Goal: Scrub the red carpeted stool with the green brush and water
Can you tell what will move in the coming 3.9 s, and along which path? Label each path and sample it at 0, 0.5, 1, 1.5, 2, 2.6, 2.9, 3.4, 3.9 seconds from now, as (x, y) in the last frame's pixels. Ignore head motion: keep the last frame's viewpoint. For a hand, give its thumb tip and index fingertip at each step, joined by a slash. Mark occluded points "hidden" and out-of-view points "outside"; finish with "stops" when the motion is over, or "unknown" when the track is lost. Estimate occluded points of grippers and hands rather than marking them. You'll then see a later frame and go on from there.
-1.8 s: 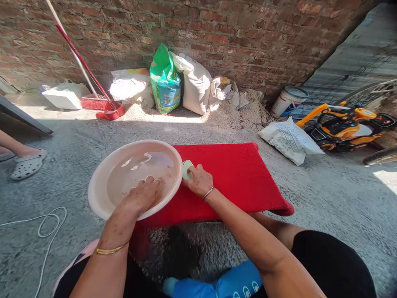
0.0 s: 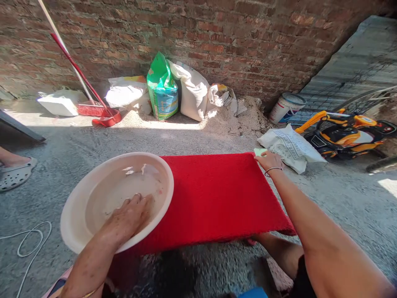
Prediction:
light green scrub brush: (177, 160) (178, 167) (268, 168) (178, 147) (220, 149) (189, 165) (195, 170) (279, 180) (189, 195)

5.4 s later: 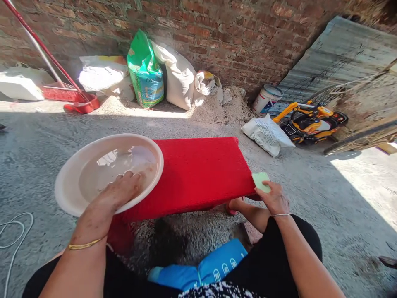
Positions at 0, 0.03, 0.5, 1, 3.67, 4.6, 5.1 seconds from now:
light green scrub brush: (262, 182) (264, 182) (169, 196) (250, 171) (261, 164) (253, 155) (169, 152)
right hand: (256, 188)/(260, 183) (257, 187)/(262, 184) (173, 208)/(171, 197) (246, 178)/(249, 174) (253, 167)/(259, 166) (247, 159)/(252, 157) (166, 160)/(170, 156)

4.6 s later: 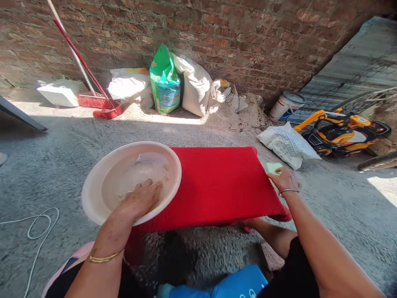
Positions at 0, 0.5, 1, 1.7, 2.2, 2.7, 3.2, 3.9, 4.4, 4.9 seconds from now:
light green scrub brush: (274, 169) (184, 162) (264, 159) (283, 186) (189, 223) (238, 215) (240, 208) (184, 197) (256, 190) (210, 204)
right hand: (267, 173)/(273, 172) (182, 171)/(185, 166) (257, 165)/(262, 164) (275, 192)/(280, 190) (187, 238)/(191, 225) (236, 227)/(238, 218) (234, 218)/(241, 210) (181, 196)/(183, 194) (254, 192)/(257, 189) (214, 206)/(212, 201)

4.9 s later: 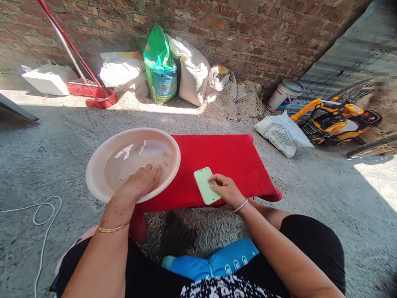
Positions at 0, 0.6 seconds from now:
light green scrub brush: (207, 185) (285, 181)
right hand: (211, 187)/(209, 183) (283, 179)/(284, 176)

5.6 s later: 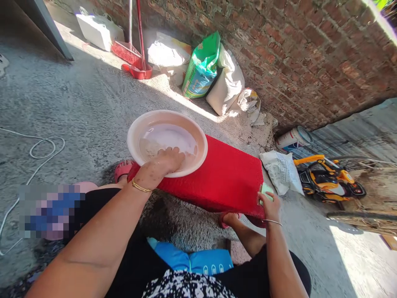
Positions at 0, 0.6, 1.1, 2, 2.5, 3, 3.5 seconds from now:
light green scrub brush: (267, 192) (240, 165) (240, 158) (268, 166) (271, 183) (272, 184) (273, 190)
left hand: (178, 161)/(183, 161) (176, 161)/(179, 161) (177, 161)/(179, 162) (178, 159)/(178, 157) (192, 165)/(189, 155) (187, 166)/(188, 156) (188, 168)/(190, 158)
right hand: (252, 187)/(255, 188) (233, 170)/(238, 167) (234, 160)/(238, 160) (260, 165)/(266, 166) (268, 182)/(270, 185) (267, 183)/(270, 186) (267, 189)/(270, 192)

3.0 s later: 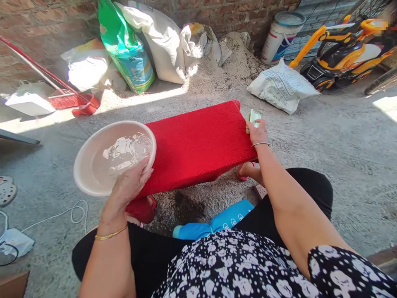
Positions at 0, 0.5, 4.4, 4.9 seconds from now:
light green scrub brush: (254, 119) (257, 125) (234, 109) (174, 126)
right hand: (247, 122)/(254, 123) (250, 128)/(256, 128) (228, 115)/(235, 111) (172, 133)/(176, 126)

